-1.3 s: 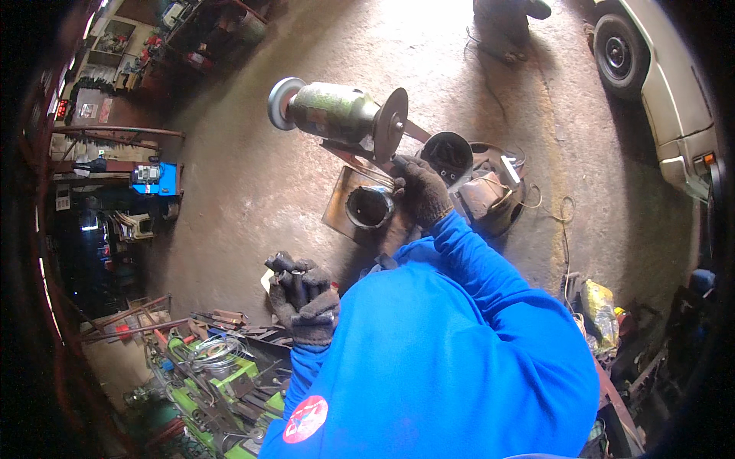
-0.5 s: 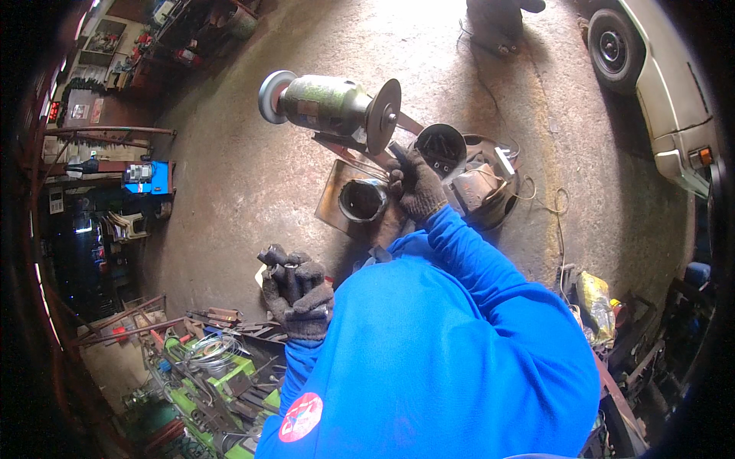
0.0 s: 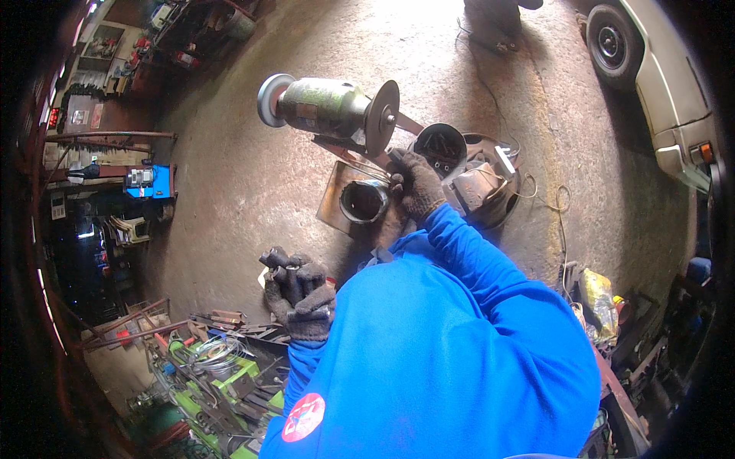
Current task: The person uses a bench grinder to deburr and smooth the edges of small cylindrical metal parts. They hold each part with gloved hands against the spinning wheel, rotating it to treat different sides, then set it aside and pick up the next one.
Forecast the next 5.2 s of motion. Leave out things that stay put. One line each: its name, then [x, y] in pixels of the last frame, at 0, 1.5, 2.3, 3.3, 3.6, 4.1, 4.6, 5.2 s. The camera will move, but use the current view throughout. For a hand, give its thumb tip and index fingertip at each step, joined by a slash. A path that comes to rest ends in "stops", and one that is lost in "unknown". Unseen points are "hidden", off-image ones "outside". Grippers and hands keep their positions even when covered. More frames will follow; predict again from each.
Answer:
right hand: [401, 158]/[395, 150] [401, 155]/[393, 146] [389, 158]/[385, 148] stops

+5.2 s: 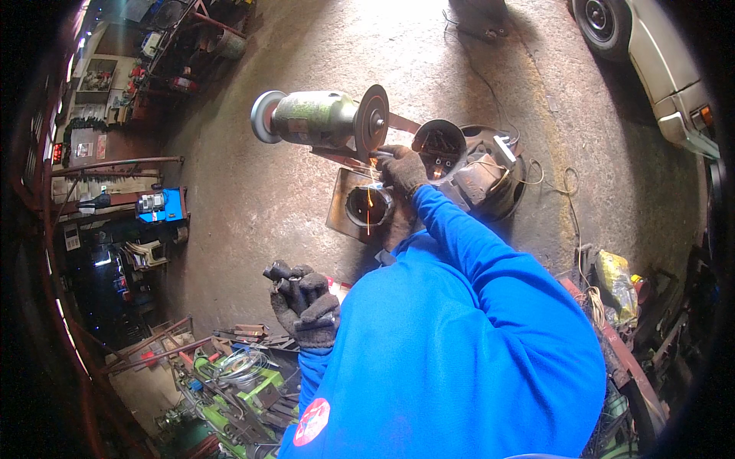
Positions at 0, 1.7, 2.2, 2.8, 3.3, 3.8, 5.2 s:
small metal cylinder: [382, 154] [364, 191] [374, 179] [387, 149] [388, 152] [382, 157] [382, 156]
bunch of metal cylinders: [292, 286] [274, 310] [280, 292] [292, 276] [295, 275] [289, 286] [293, 281]
left hand: [277, 286]/[269, 270] [255, 305]/[266, 295] [261, 288]/[264, 275] [271, 276]/[274, 255] [276, 277]/[275, 256] [270, 290]/[270, 270] [273, 280]/[276, 263]
right hand: [381, 160]/[377, 151] [365, 206]/[355, 188] [388, 189]/[377, 167] [399, 154]/[386, 146] [390, 159]/[386, 148] [382, 165]/[377, 153] [381, 162]/[378, 152]

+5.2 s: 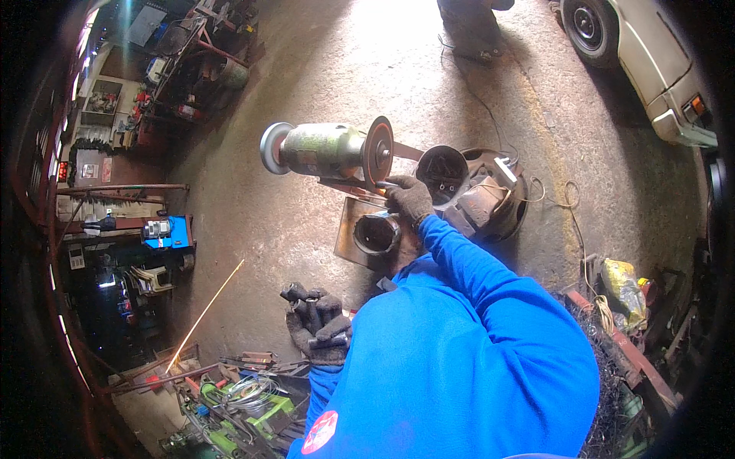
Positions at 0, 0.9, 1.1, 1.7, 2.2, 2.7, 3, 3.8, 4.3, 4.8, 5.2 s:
small metal cylinder: [388, 185] [387, 183] [388, 183] [388, 181] [388, 181] [387, 182] [387, 182] [387, 184] [384, 186] [393, 198] [396, 198]
right hand: [388, 191]/[384, 181] [391, 182]/[385, 181] [389, 187]/[384, 179] [388, 188]/[386, 175] [390, 187]/[385, 178] [391, 182]/[385, 182] [390, 185]/[384, 183] [387, 187]/[385, 180] [386, 191]/[381, 184] [401, 202]/[390, 197] [395, 208]/[388, 201]

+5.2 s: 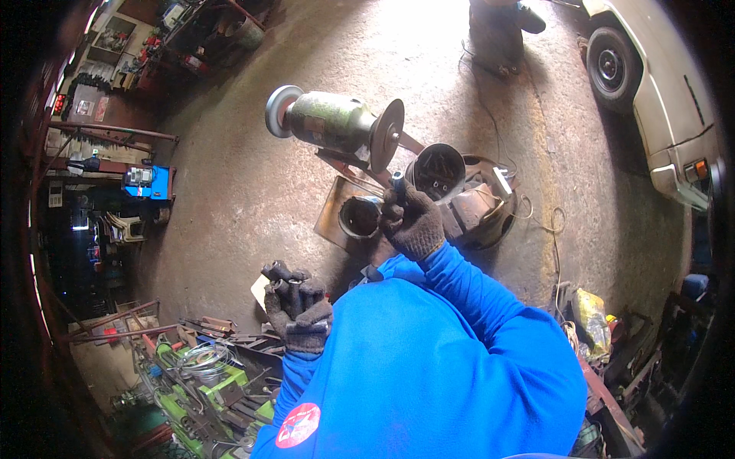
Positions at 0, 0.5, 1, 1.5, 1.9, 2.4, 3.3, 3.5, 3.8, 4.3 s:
small metal cylinder: [399, 184] [393, 179] [391, 165] stops
right hand: [396, 193]/[389, 185] [400, 180]/[391, 172] [394, 170]/[390, 165] [388, 167]/[388, 162] [393, 167]/[387, 165] [389, 174]/[385, 165] [388, 170]/[386, 162] [386, 169]/[384, 163] [391, 172]/[386, 164] [392, 167]/[386, 164]

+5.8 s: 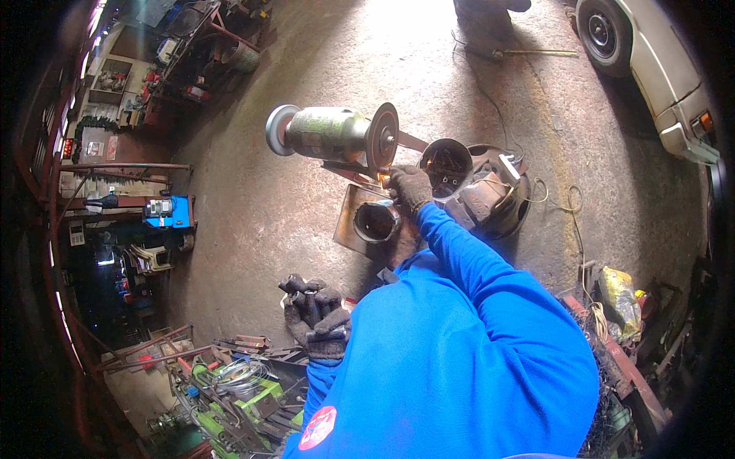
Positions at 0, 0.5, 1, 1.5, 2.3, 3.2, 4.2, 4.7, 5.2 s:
small metal cylinder: [388, 171] [387, 172] [386, 169] [386, 170] [387, 167] [375, 192] [389, 174] stops
bunch of metal cylinders: [305, 298] [305, 299] [304, 299] [305, 299] [296, 301] [285, 302] [296, 291] [301, 299] [307, 297]
left hand: [289, 301]/[287, 281] [284, 302]/[287, 281] [284, 303]/[283, 285] [286, 300]/[285, 280] [276, 303]/[274, 284] [269, 299]/[273, 286] [277, 295]/[273, 275] [278, 303]/[280, 281] [287, 299]/[292, 275]
right hand: [393, 172]/[386, 169] [390, 178]/[385, 166] [392, 170]/[387, 168] [389, 177]/[384, 165] [394, 178]/[385, 166] [389, 197]/[373, 183] [391, 181]/[389, 170] stops

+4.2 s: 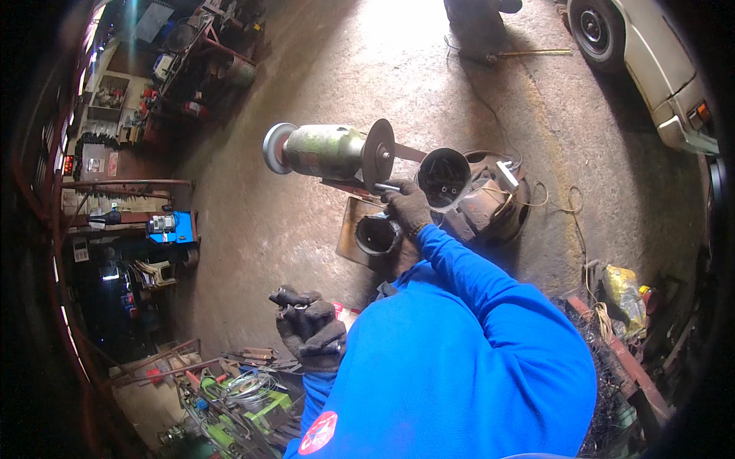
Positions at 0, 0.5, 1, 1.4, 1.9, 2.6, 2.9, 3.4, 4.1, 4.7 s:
bunch of metal cylinders: [299, 310] [303, 318] [308, 317] [309, 309] [309, 306] [310, 314] stops
left hand: [280, 314]/[276, 295] [281, 323]/[282, 303] [289, 319]/[293, 297] [291, 313]/[295, 291] [288, 309]/[296, 287] [288, 315]/[297, 290] [290, 310]/[296, 286] [292, 311]/[296, 285] [292, 310]/[303, 288] [299, 309]/[310, 299]
right hand: [388, 195]/[386, 184] [388, 191]/[385, 183] [391, 190]/[385, 181] [391, 188]/[386, 181] [390, 191]/[385, 180] [389, 194]/[385, 184] [389, 192]/[384, 182] [388, 193]/[385, 180] [384, 208]/[382, 190] [393, 226]/[386, 205]

